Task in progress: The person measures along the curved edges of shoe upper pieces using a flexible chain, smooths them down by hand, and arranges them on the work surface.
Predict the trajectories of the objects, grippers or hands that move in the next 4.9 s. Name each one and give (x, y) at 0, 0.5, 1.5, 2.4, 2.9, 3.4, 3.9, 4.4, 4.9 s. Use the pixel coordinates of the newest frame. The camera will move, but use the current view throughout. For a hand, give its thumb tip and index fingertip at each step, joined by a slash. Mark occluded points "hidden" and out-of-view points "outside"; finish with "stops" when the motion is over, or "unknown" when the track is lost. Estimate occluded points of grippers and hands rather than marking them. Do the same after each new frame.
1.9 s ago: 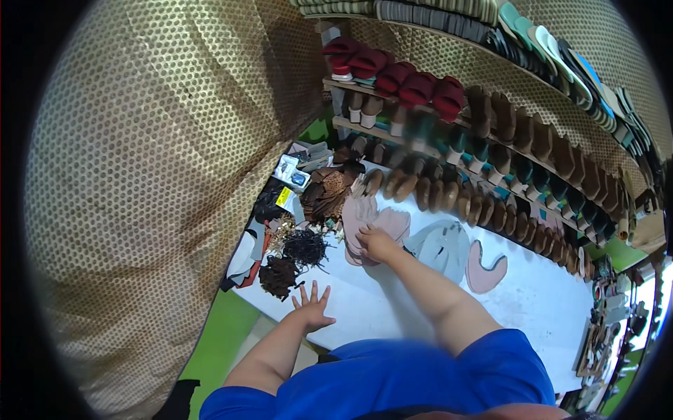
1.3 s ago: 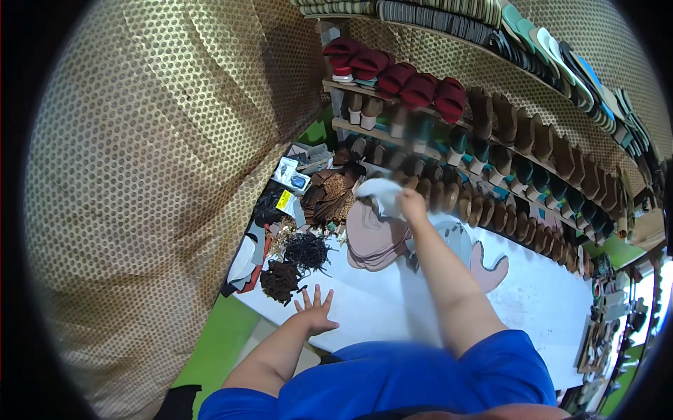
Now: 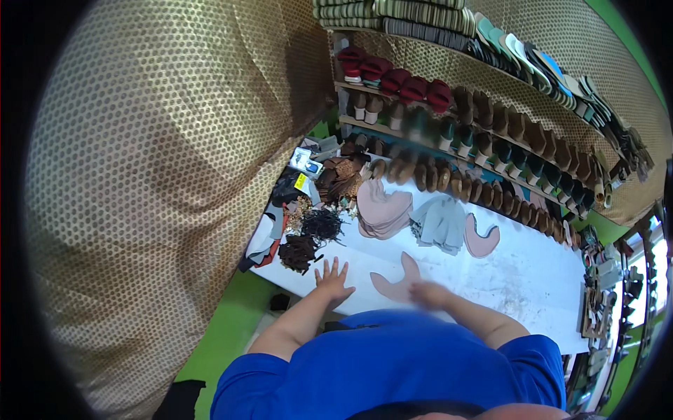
thin black chain-like strip: hidden hidden hidden (348, 193) (372, 274) (401, 283) (399, 295) (401, 296) (451, 273)
left hand: (354, 291)/(346, 263) (309, 282)/(289, 255) (305, 293)/(287, 264) (302, 277)/(276, 256) (367, 249)/(366, 233) (396, 274)/(393, 268) (397, 278)/(398, 272) (402, 279)/(403, 273) (381, 268)/(376, 244)
right hand: (419, 302)/(410, 299) (411, 293)/(406, 292) (353, 246)/(354, 243) (366, 169)/(370, 168) (385, 238)/(390, 235) (400, 268)/(403, 263) (404, 279)/(400, 272) (408, 284)/(401, 278) (461, 262)/(459, 260)

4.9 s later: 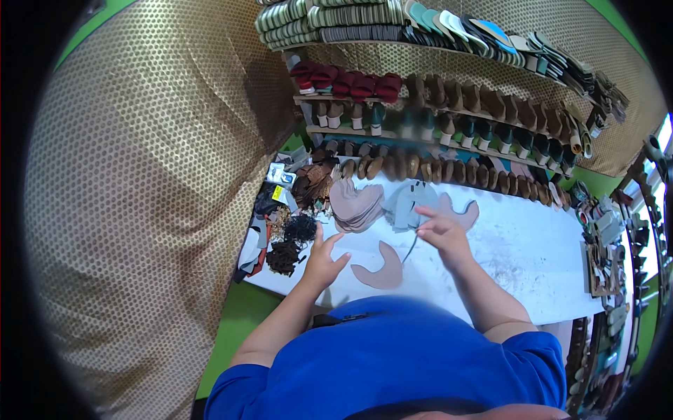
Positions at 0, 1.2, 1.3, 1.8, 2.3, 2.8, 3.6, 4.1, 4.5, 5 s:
thin black chain-like strip: (410, 248) (400, 267) (400, 267) (402, 266) (400, 268) (394, 268) (391, 268) (393, 269) (382, 269) (387, 269)
left hand: (350, 256)/(343, 234) (349, 267)/(352, 258) (350, 265)/(353, 258) (327, 259)/(328, 258) (275, 249)/(271, 241) (335, 281)/(328, 257) (355, 291)/(352, 268) (355, 286)/(355, 266) (353, 288)/(350, 266) (363, 290)/(360, 267)
right hand: (418, 236)/(416, 234) (374, 273)/(375, 271) (375, 273)/(376, 271) (378, 272)/(380, 271) (372, 273)/(373, 273) (367, 270)/(369, 270) (360, 269)/(361, 266) (364, 272)/(362, 266) (403, 262)/(401, 257) (415, 271)/(415, 269)

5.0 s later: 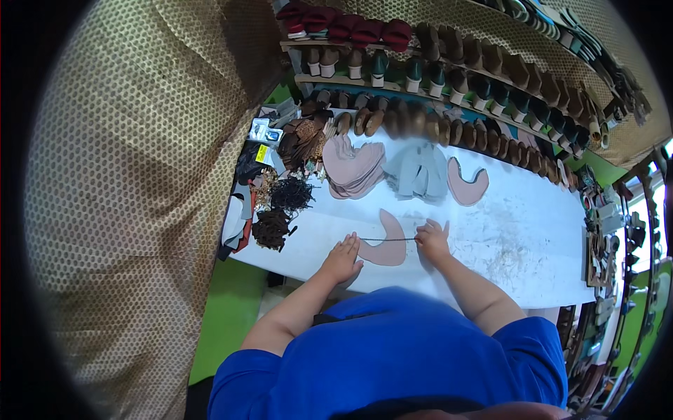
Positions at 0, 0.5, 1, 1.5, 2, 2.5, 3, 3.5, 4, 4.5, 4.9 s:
thin black chain-like strip: (387, 239) (386, 242) (384, 242) (380, 244) (380, 245) (385, 245) (384, 246) (382, 250) stops
right hand: (417, 243)/(417, 240) (416, 244)/(420, 242) (410, 248)/(412, 244) (401, 249)/(398, 239) (404, 257)/(399, 249) (415, 252)/(414, 249) (412, 257)/(413, 256) (411, 260)/(412, 262) (412, 261)/(413, 263) (407, 268)/(409, 270) unknown

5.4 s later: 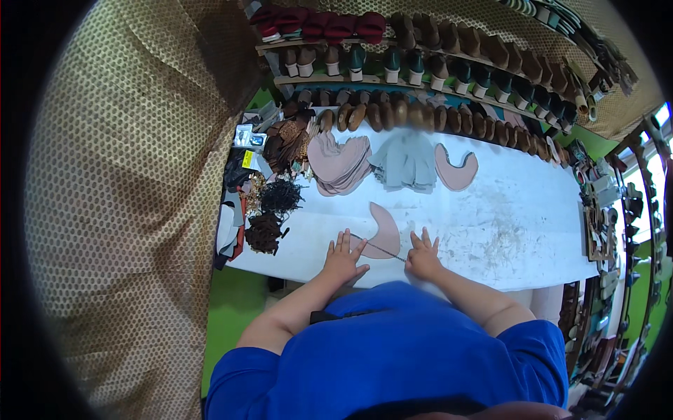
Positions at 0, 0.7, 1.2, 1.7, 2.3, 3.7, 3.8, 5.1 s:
pink U-shaped shoe upper piece: (384, 245) (384, 245) (384, 245) (384, 245) (384, 245) (367, 261) (370, 261) (375, 260)
thin black chain-like strip: (380, 248) (382, 241) (379, 233) (377, 233) (379, 234) (364, 248) (368, 248) (374, 239)
right hand: (410, 262)/(412, 262) (415, 237)/(415, 235) (404, 213)/(404, 209) (401, 209)/(401, 205) (405, 215)/(406, 213) (383, 257)/(382, 254) (390, 246)/(388, 242) (389, 221)/(388, 219)

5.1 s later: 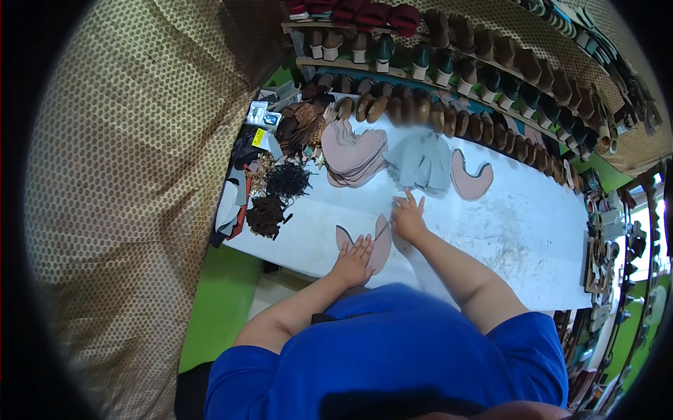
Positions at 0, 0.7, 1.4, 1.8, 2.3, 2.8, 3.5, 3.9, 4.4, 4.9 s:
pink U-shaped shoe upper piece: (374, 258) (369, 259) (349, 266) (361, 266) (362, 265) stops
thin black chain-like strip: (376, 237) (362, 246) (348, 247) (369, 251) (372, 251) (369, 248) (374, 243) (375, 240) stops
left hand: (372, 269)/(372, 241) (348, 267)/(353, 261) (336, 261)/(338, 244) (360, 280)/(361, 250) stops
right hand: (395, 221)/(394, 218) (394, 259)/(391, 256) (368, 272)/(364, 266) (398, 247)/(395, 244) (395, 248)/(395, 245) unknown

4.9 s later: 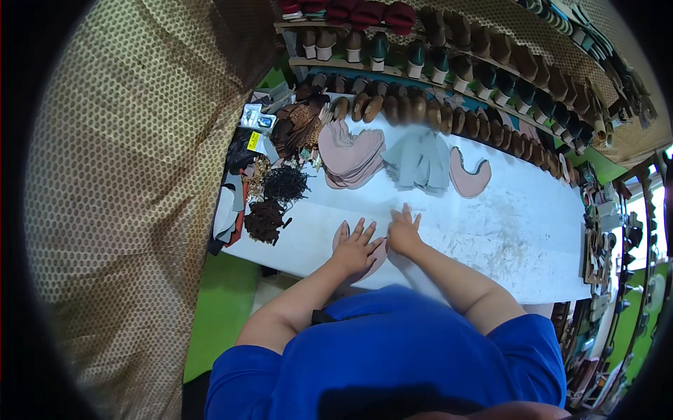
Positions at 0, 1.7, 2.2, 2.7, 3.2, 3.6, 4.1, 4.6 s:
pink U-shaped shoe upper piece: (369, 267) (356, 264) (354, 259) (354, 257) (355, 258) (364, 259) (365, 255) (358, 259)
thin black chain-like strip: (381, 239) (347, 251) (347, 251) (347, 251) (347, 251) (347, 251) (347, 251) hidden
left hand: (375, 258)/(382, 238) (293, 263)/(265, 238) (295, 265)/(272, 237) (293, 262)/(277, 237) unknown
right hand: (390, 239)/(392, 232) (378, 272)/(372, 249) (367, 272)/(360, 247) (353, 260)/(357, 233) (347, 246)/(356, 218) (379, 267)/(389, 239) (382, 254)/(396, 229) (361, 270)/(360, 242)

